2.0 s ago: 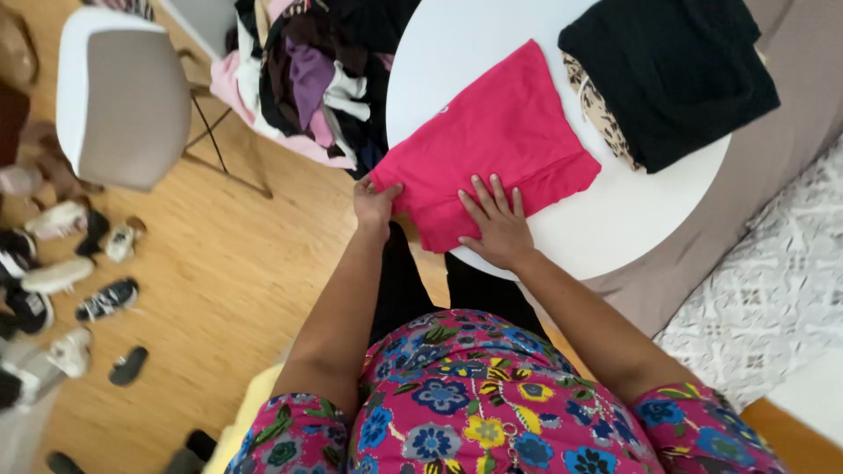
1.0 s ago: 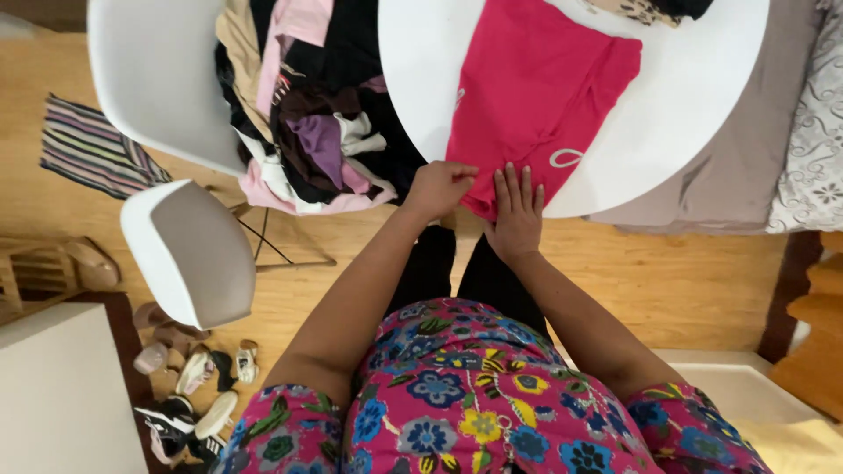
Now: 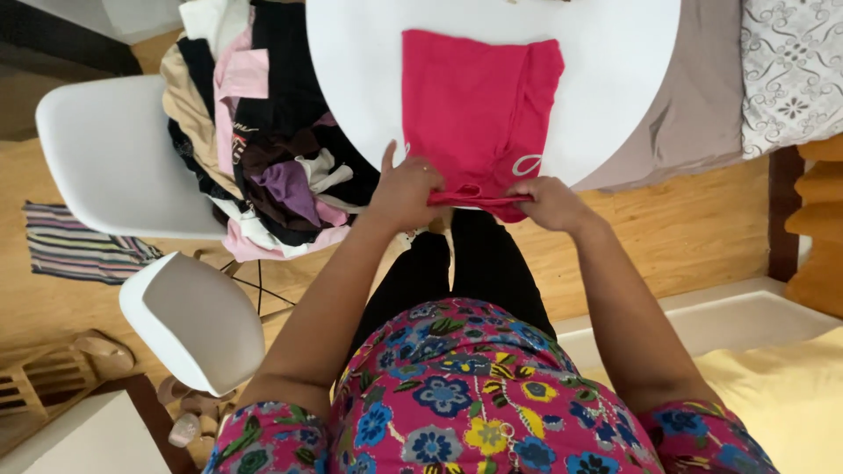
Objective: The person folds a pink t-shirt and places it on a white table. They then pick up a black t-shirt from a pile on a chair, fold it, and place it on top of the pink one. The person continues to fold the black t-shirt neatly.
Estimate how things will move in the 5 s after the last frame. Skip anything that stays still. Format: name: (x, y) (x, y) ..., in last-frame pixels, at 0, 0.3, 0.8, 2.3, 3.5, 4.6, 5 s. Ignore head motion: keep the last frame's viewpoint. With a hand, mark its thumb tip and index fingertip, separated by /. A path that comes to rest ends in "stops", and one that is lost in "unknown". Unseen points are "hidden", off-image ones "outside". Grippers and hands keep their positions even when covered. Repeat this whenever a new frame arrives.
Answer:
bright pink t-shirt with white lettering: (477, 121) (467, 119) (474, 130) (482, 156) (463, 149) (494, 127) (520, 149)
left hand: (437, 211)/(438, 193) (420, 118)/(422, 118) (420, 130)/(426, 125) (500, 173)/(487, 133) (437, 174)/(402, 138) (417, 124)/(424, 125) (397, 106)/(455, 119)
right hand: (523, 200)/(509, 189) (532, 118)/(520, 106) (523, 153)/(523, 99) (495, 186)/(501, 141) (440, 221)/(446, 153) (524, 119)/(510, 99) (602, 147)/(572, 129)

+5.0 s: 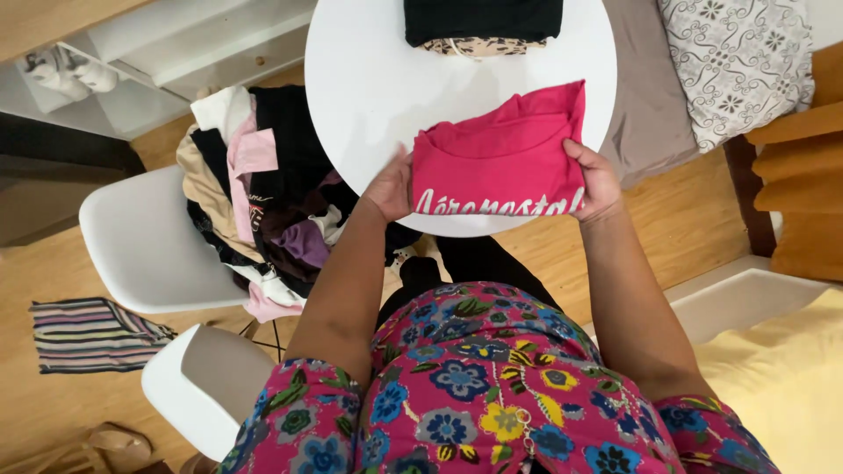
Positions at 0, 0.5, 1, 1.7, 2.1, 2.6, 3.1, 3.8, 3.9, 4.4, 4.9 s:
bright pink t-shirt with white lettering: (498, 158) (478, 125) outside outside outside stops
left hand: (385, 136)/(437, 143) (431, 127)/(438, 117) outside outside outside (501, 2)/outside (495, 30)/outside (475, 43)/(432, 4) (479, 29)/outside outside outside
right hand: (569, 145)/(541, 136) (531, 133)/(526, 107) outside outside (512, 9)/outside (509, 1)/outside (505, 30)/outside (508, 42)/outside (509, 30)/outside (501, 7)/outside (499, 2)/outside

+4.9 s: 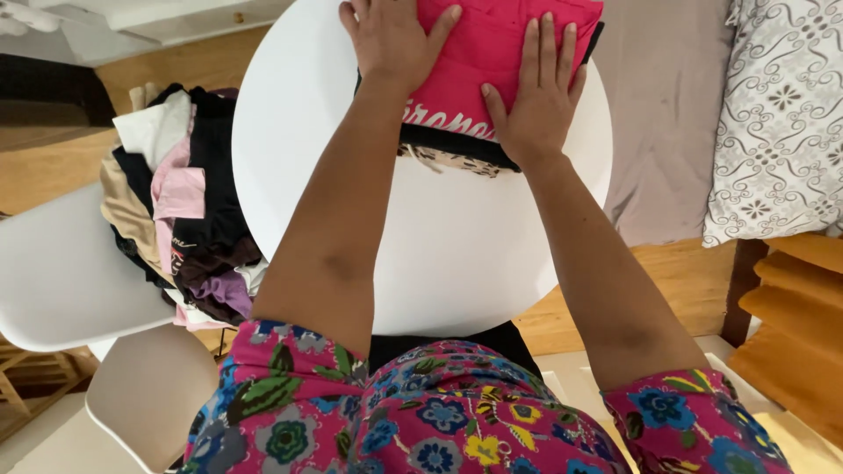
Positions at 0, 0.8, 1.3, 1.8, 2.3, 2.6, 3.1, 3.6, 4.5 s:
left hand: (457, 11)/outside (471, 116)/(449, 66) (470, 231)/(469, 192) (435, 282)/(439, 244) (447, 321)/(450, 282) (467, 319)/(466, 279) (472, 342)/(461, 307) (446, 357)/(432, 323) (406, 350)/(398, 316)
right hand: (484, 85)/(537, 20) (486, 111)/(533, 62) (468, 230)/(474, 190) (434, 281)/(450, 244) (448, 314)/(460, 279) (465, 312)/(474, 273) (466, 339)/(468, 299) (440, 358)/(442, 315) (402, 351)/(407, 311)

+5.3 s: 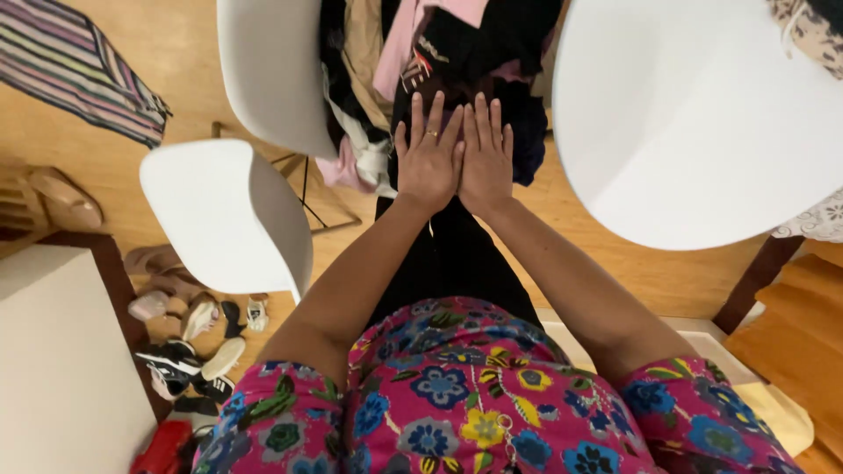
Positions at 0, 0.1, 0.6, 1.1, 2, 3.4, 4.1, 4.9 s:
black t-shirt with colorful logos: (485, 37) (485, 37) (451, 66) (468, 72) (499, 3) outside outside outside
left hand: (461, 140)/(459, 102) (454, 138)/(454, 101) (427, 143)/(440, 104) (440, 128)/(443, 93) (450, 85)/(460, 58) (414, 76)/(417, 56) (412, 90)/(413, 88) outside/(308, 12)
right hand: (461, 142)/(470, 103) (452, 142)/(464, 100) (445, 124)/(455, 105) (443, 122)/(445, 116) (478, 109)/(503, 48) (414, 130)/(455, 76) (418, 97)/(452, 58) (369, 111)/(394, 65)

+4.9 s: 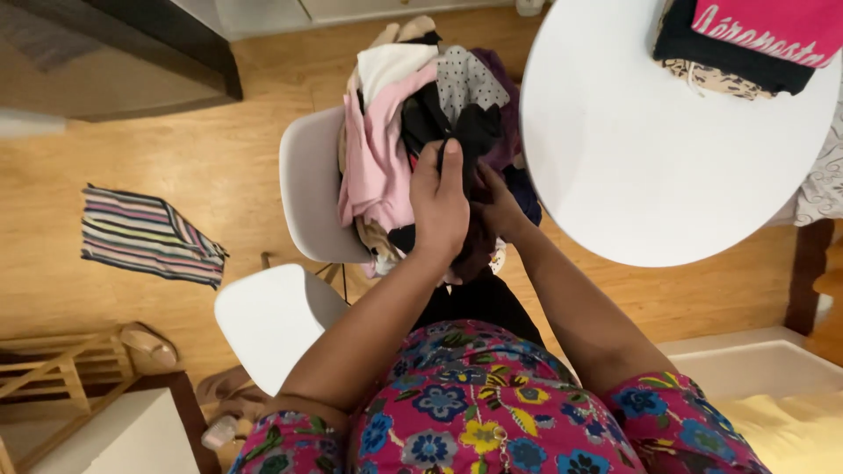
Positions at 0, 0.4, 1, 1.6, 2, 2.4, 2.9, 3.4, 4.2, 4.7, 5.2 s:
black t-shirt with colorful logos: (450, 138) (567, 173) (606, 165) (719, 271) outside outside outside outside outside (686, 108) (696, 116)
left hand: (452, 145)/(465, 157) (547, 157)/(572, 160) (677, 197)/(658, 175) (776, 262)/outside outside outside outside (771, 136)/(763, 102) outside (560, 199)/(558, 197) (581, 187)/(611, 181)
right hand: (467, 202)/(479, 162) (495, 182)/(489, 164) (679, 168)/(655, 148) (785, 225)/(760, 212) outside outside outside outside outside (706, 233)/(696, 226) (624, 231)/(624, 203)

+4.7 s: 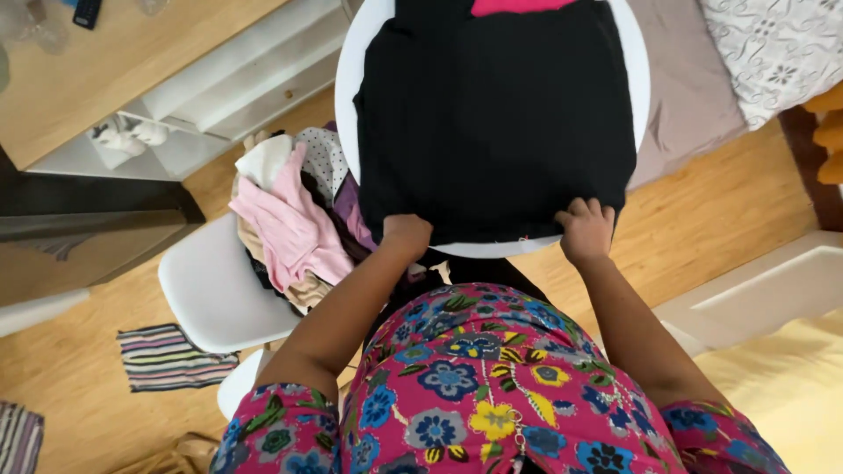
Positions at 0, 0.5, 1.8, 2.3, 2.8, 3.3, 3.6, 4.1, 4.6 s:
black t-shirt with colorful logos: (493, 125) (496, 130) (476, 120) (482, 123) (491, 138) (475, 136) (476, 148) (486, 158) (486, 155)
left hand: (420, 235)/(423, 233) (419, 223)/(444, 209) (390, 184)/(398, 153) (396, 195)/(363, 172) (428, 201)/(427, 151) (543, 214)/(552, 201) (547, 201)/(541, 196) (553, 185)/(535, 174) (533, 187)/(518, 187)
right hand: (569, 220)/(558, 217) (495, 243)/(485, 218) (540, 183)/(527, 174) (522, 203)/(536, 189) (578, 216)/(577, 209) (565, 211)/(562, 208) (610, 221)/(606, 205) (642, 181)/(637, 184) (645, 206)/(638, 200)

